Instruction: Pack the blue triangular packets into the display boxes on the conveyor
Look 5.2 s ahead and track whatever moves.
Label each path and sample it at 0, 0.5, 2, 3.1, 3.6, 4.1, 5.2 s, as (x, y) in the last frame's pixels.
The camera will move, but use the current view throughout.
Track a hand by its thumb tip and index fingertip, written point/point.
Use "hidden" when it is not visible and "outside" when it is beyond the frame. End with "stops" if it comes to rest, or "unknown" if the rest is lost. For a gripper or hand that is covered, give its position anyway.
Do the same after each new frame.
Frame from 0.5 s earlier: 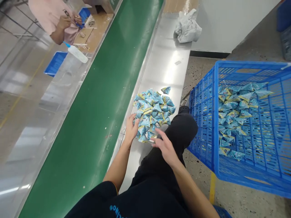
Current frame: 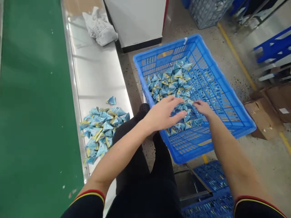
handful of blue triangular packets: hidden hidden (174, 132) (172, 127) (184, 111) (100, 111) hidden
left hand: (182, 113)/(182, 104) (168, 100)/(163, 101) (170, 126)/(169, 130) (170, 122)/(168, 126) (184, 106)/(180, 106) (90, 116)/(104, 99) (77, 150)/(73, 148)
right hand: (193, 104)/(192, 104) (189, 113)/(192, 115) (173, 129)/(174, 127) (170, 123)/(172, 123) (184, 111)/(185, 107) (95, 134)/(92, 111) (75, 162)/(76, 143)

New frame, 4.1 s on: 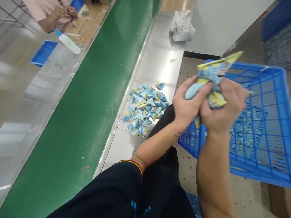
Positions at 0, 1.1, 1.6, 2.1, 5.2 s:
left hand: (204, 81)/(198, 77) (130, 105)/(125, 102) (168, 109)/(165, 101) (247, 115)/(247, 109) (221, 94)/(217, 76)
right hand: (205, 94)/(211, 78) (149, 108)/(150, 97) unknown

